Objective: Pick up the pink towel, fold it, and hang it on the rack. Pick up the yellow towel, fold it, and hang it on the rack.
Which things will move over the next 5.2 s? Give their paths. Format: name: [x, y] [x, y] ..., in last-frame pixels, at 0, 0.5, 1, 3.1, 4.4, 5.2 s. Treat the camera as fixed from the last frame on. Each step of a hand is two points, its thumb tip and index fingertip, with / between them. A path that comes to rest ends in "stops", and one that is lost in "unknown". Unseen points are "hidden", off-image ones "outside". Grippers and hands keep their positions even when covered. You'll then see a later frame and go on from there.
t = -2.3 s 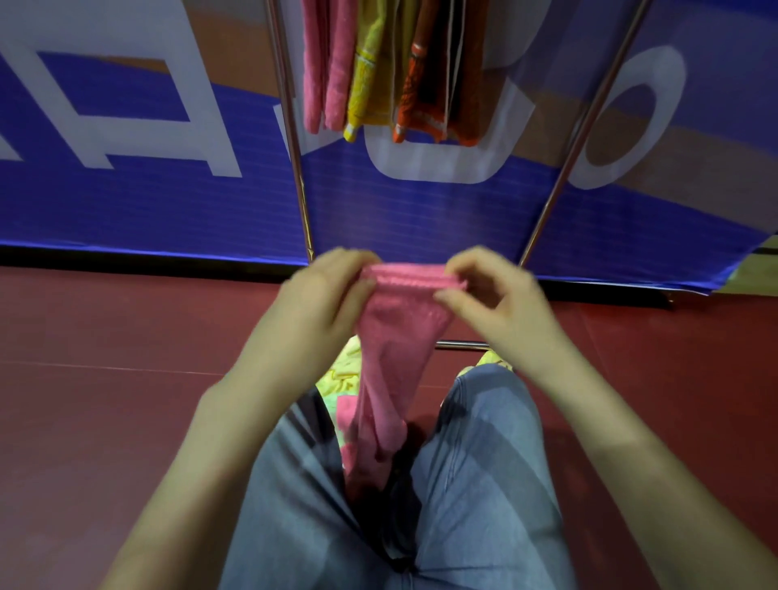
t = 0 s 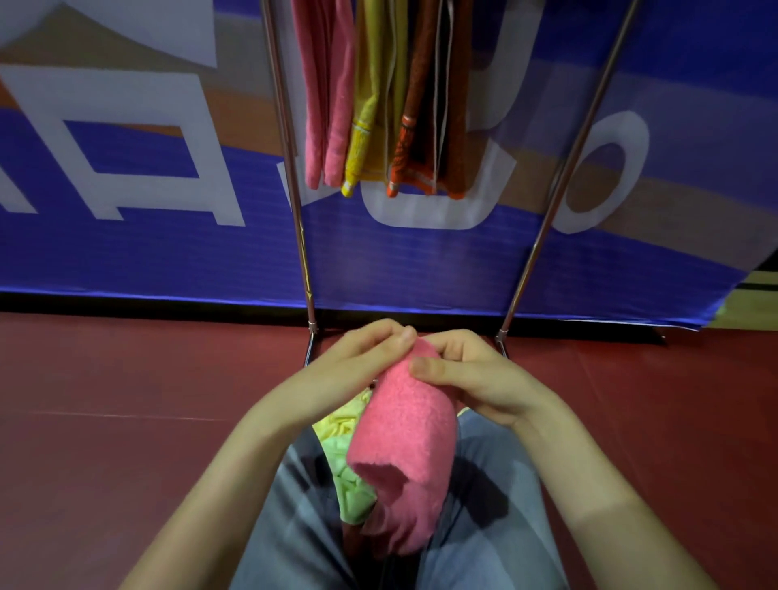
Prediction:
pink towel: [407, 438] [351, 401] [396, 415] [499, 46] [470, 154] [470, 154]
right hand: [420, 375]/[390, 374] [412, 416]/[372, 411] [425, 323]/[398, 332] outside [514, 291]/[507, 283] [473, 460]/[467, 463]

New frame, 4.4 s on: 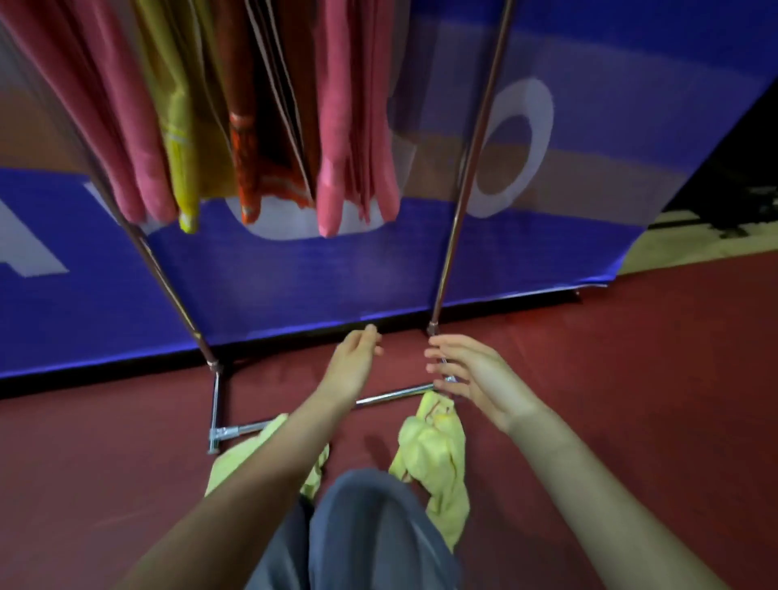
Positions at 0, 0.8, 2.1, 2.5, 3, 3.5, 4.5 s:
yellow striped towel: [435, 460] [435, 460] [400, 438] [378, 402] [358, 424] [346, 552] outside
left hand: [370, 322]/[382, 334] [371, 444]/[386, 464] [367, 441]/[376, 447] [389, 380]/[392, 385] [335, 398]/[323, 426] outside/[277, 577] [263, 563]/[315, 545]
right hand: [437, 349]/[427, 343] [425, 505]/[419, 507] [409, 444]/[405, 441] [386, 373]/[381, 361] [400, 318]/[397, 316] [470, 288]/[466, 283] outside

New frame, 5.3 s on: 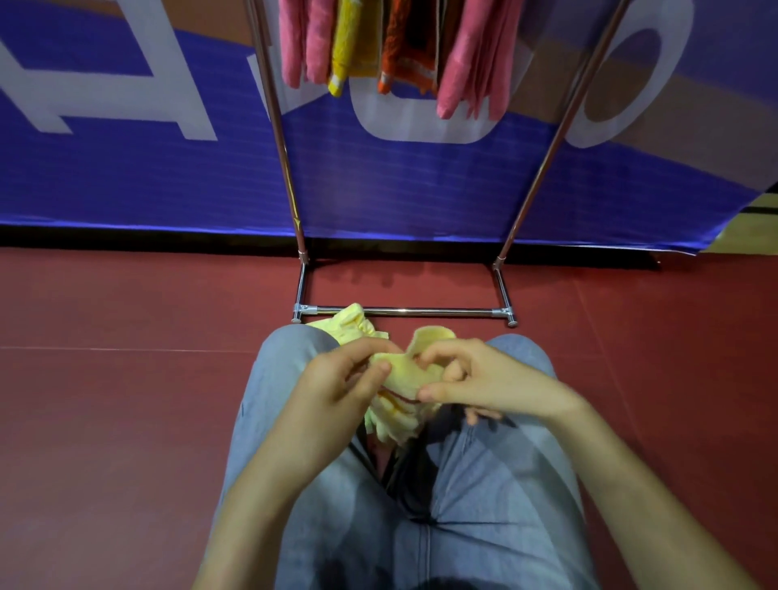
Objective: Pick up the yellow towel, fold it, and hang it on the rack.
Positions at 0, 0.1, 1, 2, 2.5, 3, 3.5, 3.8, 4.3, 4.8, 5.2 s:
yellow striped towel: [401, 387] [403, 385] [448, 199] [406, 272] [408, 241] [460, 184] [489, 160] [420, 184] [321, 153] [360, 202] [516, 196]
left hand: [390, 361]/[412, 358] [378, 348]/[395, 348] [355, 70]/[371, 54] [426, 168]/[439, 132] [444, 86]/[451, 95] outside outside/[490, 14] outside outside [228, 1]/[214, 38] [455, 104]/[475, 123]
right hand: [413, 394]/[412, 376] [431, 396]/[430, 377] [576, 16]/outside [429, 209]/[426, 125] [453, 156]/[485, 155] [530, 19]/outside [517, 44]/outside [427, 216]/[421, 198] [339, 272]/[335, 257] [438, 239]/[416, 238] [516, 85]/[477, 127]

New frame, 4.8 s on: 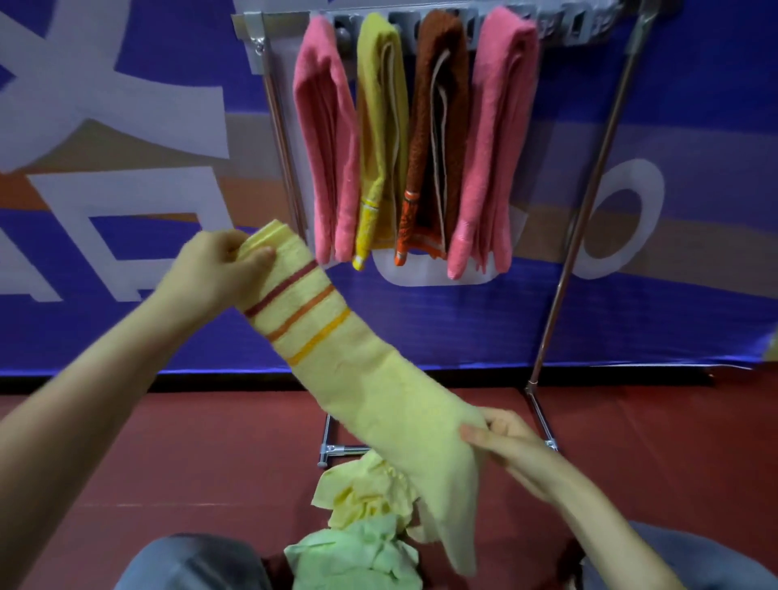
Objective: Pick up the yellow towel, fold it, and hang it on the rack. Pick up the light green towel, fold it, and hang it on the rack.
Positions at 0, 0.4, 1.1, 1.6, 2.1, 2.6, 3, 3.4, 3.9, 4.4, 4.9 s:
yellow striped towel: [383, 395] [529, 425] [549, 351] [642, 243] [591, 168] [568, 136] [561, 127] [543, 140] [534, 183] stops
left hand: [278, 251]/[265, 278] [461, 317]/[481, 327] [585, 214]/[580, 235] [712, 69]/[700, 147] outside/[638, 21] outside/[610, 3] outside outside/[540, 13] [551, 122]/[532, 126] [437, 359]/[447, 368] [368, 522]/[375, 543]
right hand: [459, 439]/[439, 420] [508, 343]/[481, 354] [643, 294]/[571, 300] [704, 105]/[641, 129] [638, 21]/[599, 54] [597, 10]/[572, 25] outside/[560, 10] [548, 16]/[541, 40] [581, 130]/[569, 124] [466, 363]/[458, 355] [427, 494]/[416, 489]

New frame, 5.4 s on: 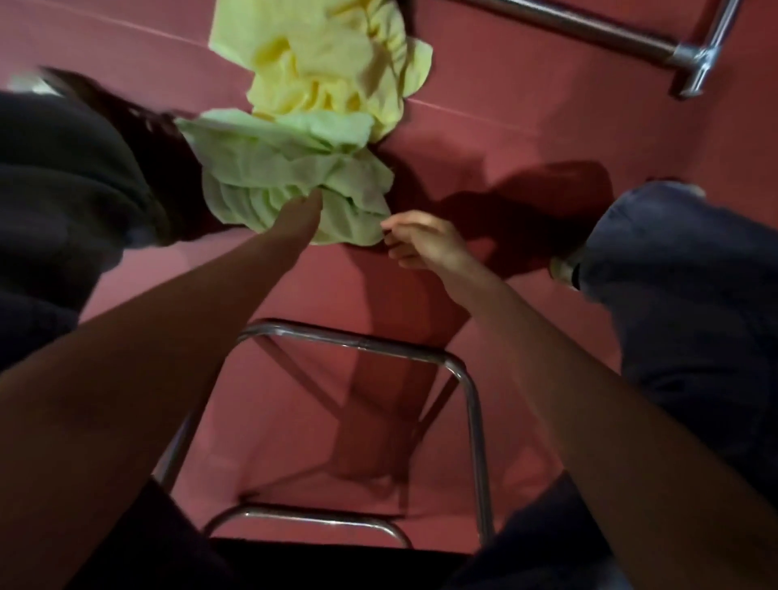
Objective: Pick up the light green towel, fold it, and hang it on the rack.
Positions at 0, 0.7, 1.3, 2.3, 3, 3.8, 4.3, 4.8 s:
light green towel: [289, 174] [313, 151] [606, 438] hidden hidden hidden hidden hidden
left hand: [320, 194]/[324, 209] [271, 129]/[308, 133] [553, 193]/[493, 359] unknown
right hand: [394, 232]/[377, 225] [424, 177]/[410, 174] [627, 91]/[605, 103] unknown

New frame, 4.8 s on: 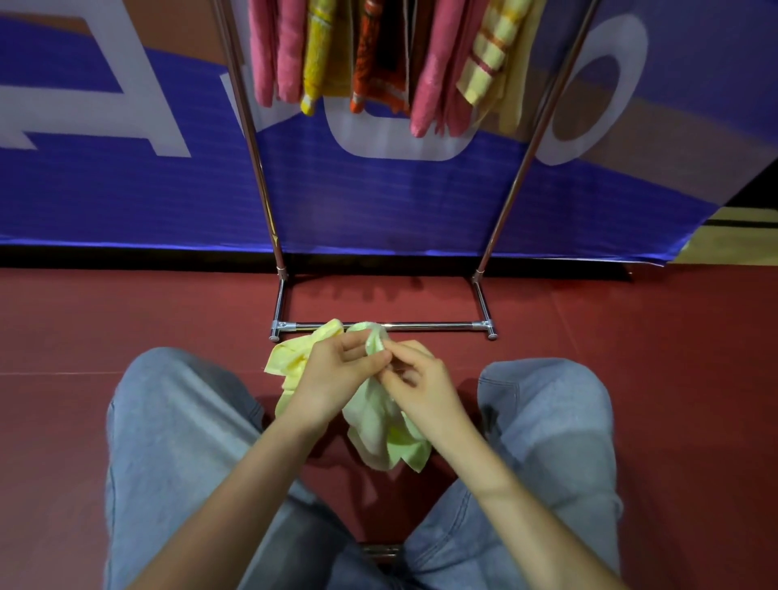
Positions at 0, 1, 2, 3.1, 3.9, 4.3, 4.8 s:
light green towel: [379, 414] [385, 399] [419, 251] [417, 361] [389, 405] [400, 387] [388, 366]
left hand: [388, 352]/[397, 338] [358, 337]/[376, 345] [337, 73]/[326, 61] [359, 271]/[391, 282] [385, 337]/[401, 338] [384, 321]/[387, 323] [440, 253]/[415, 263]
right hand: [375, 366]/[367, 338] [419, 394]/[422, 384] [558, 101]/[546, 74] [470, 249]/[491, 247] [426, 339]/[447, 283] [413, 320]/[407, 321] [400, 357]/[390, 339]

